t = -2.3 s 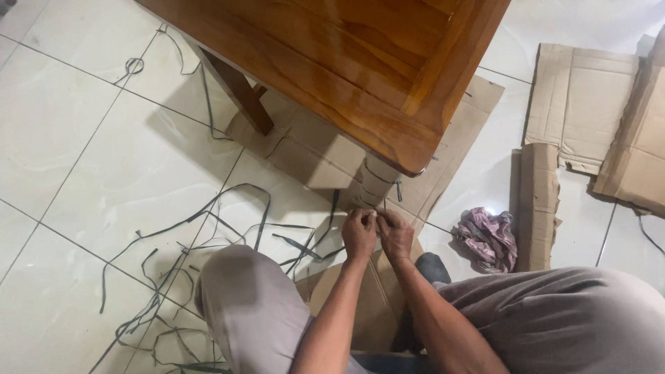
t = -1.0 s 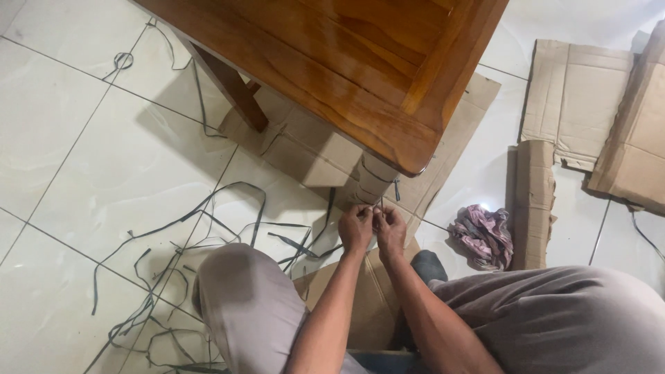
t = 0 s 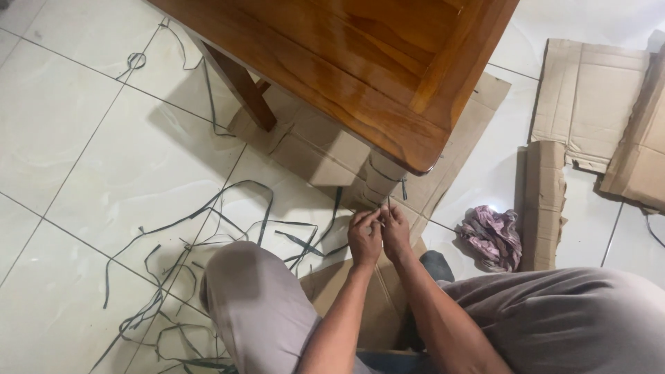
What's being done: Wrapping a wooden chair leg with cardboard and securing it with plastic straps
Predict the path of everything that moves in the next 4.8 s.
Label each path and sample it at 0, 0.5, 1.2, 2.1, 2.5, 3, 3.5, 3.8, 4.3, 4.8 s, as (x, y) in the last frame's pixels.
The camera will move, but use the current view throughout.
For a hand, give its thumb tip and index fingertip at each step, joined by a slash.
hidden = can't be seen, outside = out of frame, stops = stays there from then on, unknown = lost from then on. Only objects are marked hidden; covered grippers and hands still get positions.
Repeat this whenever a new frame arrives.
left hand: (375, 222)/(381, 210) (374, 209)/(373, 210) (371, 208)/(374, 209) (368, 206)/(367, 209) (379, 208)/(377, 209) (383, 210)/(382, 212) (379, 211)/(379, 214) stops
right hand: (377, 209)/(375, 208) (379, 205)/(376, 207) (378, 211)/(378, 210) (388, 212)/(391, 208) (390, 217)/(392, 210) (385, 220)/(387, 217) (381, 223)/(383, 225) (380, 220)/(384, 232) stops

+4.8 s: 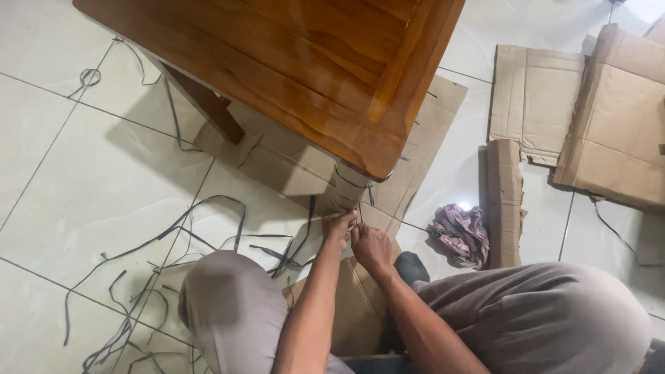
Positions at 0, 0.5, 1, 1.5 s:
black plastic strap: (357, 216) (359, 218) (357, 218) (369, 197)
left hand: (357, 213)/(354, 219) (357, 215)/(356, 217) (355, 216)/(354, 218) (312, 182)/(311, 180)
right hand: (356, 227)/(359, 239) (355, 226)/(357, 240) (353, 229)/(355, 242) (375, 204)/(374, 201)

